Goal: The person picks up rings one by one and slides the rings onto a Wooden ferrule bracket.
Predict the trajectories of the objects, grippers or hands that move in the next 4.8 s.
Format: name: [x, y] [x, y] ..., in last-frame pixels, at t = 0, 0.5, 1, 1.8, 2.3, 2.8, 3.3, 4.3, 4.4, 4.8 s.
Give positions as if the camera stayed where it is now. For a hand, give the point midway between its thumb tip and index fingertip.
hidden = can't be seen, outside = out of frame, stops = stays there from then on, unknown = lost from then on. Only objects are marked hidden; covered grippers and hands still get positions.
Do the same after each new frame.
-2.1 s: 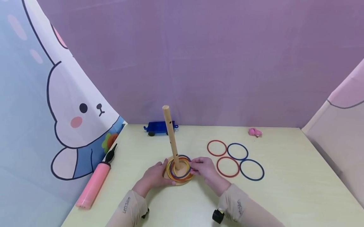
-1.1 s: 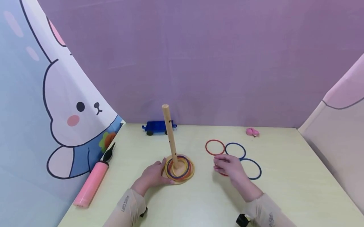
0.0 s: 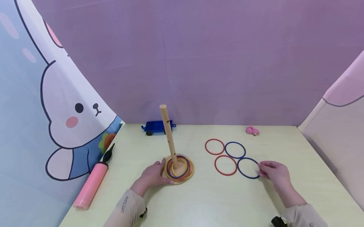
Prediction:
blue plastic ring: [249, 168] [249, 168] [249, 168] [252, 170] [252, 164] [246, 162] [235, 162] [208, 162] [205, 162] [192, 161]
right hand: [258, 165] [260, 168] [260, 170] [264, 171] [263, 166] [257, 162] [245, 160] [219, 158] [216, 158] [204, 156]

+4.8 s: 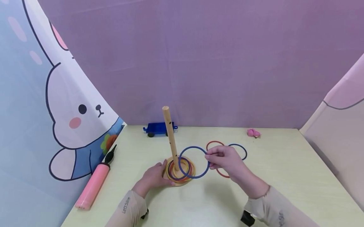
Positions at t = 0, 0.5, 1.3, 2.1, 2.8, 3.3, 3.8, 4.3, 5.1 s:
blue plastic ring: [194, 162] [182, 158] [172, 133] [173, 117] [177, 136] [178, 153] [180, 166] stops
right hand: [205, 157] [194, 153] [186, 129] [186, 116] [188, 133] [188, 151] [188, 163] [197, 162] [230, 165]

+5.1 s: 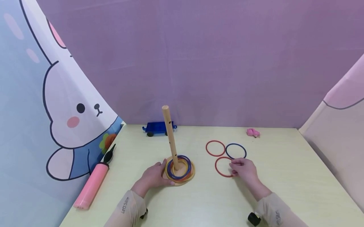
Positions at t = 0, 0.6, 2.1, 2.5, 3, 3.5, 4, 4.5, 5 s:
red plastic ring: [226, 166] [226, 167] [213, 171] [205, 167] [192, 165] [181, 161] [173, 148] [170, 129] [171, 118]
right hand: [230, 165] [236, 168] [223, 166] [215, 162] [203, 159] [192, 156] [185, 142] [183, 126] [184, 117]

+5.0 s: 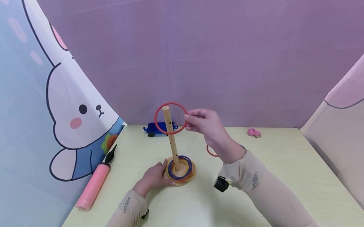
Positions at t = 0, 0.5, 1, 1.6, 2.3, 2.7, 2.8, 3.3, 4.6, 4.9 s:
red plastic ring: [171, 118] [176, 132] [177, 149] [182, 162] [181, 167] stops
blue plastic ring: [237, 152] [237, 152] [237, 152] [237, 152] [237, 152] [237, 152] [237, 152] [237, 152] [238, 157] [238, 161]
right hand: [184, 116] [187, 130] [187, 147] [190, 161] [200, 162] [217, 159] [222, 159] [243, 160] [248, 160] [248, 163]

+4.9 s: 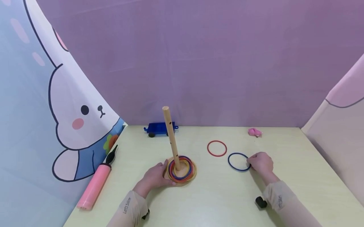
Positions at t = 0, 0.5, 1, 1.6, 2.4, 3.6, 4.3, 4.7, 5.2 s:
blue plastic ring: [239, 161] [237, 165] [231, 166] [222, 168] [206, 164] [183, 152] [175, 139] [173, 127] [171, 118]
right hand: [249, 163] [247, 164] [242, 165] [232, 164] [216, 161] [195, 147] [188, 133] [187, 123] [185, 115]

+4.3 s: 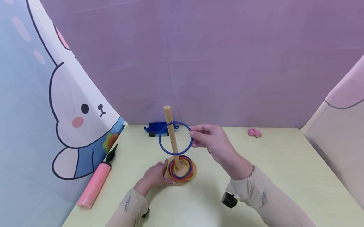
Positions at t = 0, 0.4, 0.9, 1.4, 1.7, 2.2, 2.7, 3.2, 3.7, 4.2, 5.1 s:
blue plastic ring: [176, 138] [174, 126] [172, 118] [173, 117] [174, 122] [180, 139] [181, 154] [180, 163] [176, 168] stops
right hand: [189, 133] [188, 123] [186, 114] [186, 115] [187, 120] [190, 136] [190, 151] [189, 160] [193, 159] [209, 155] [224, 152]

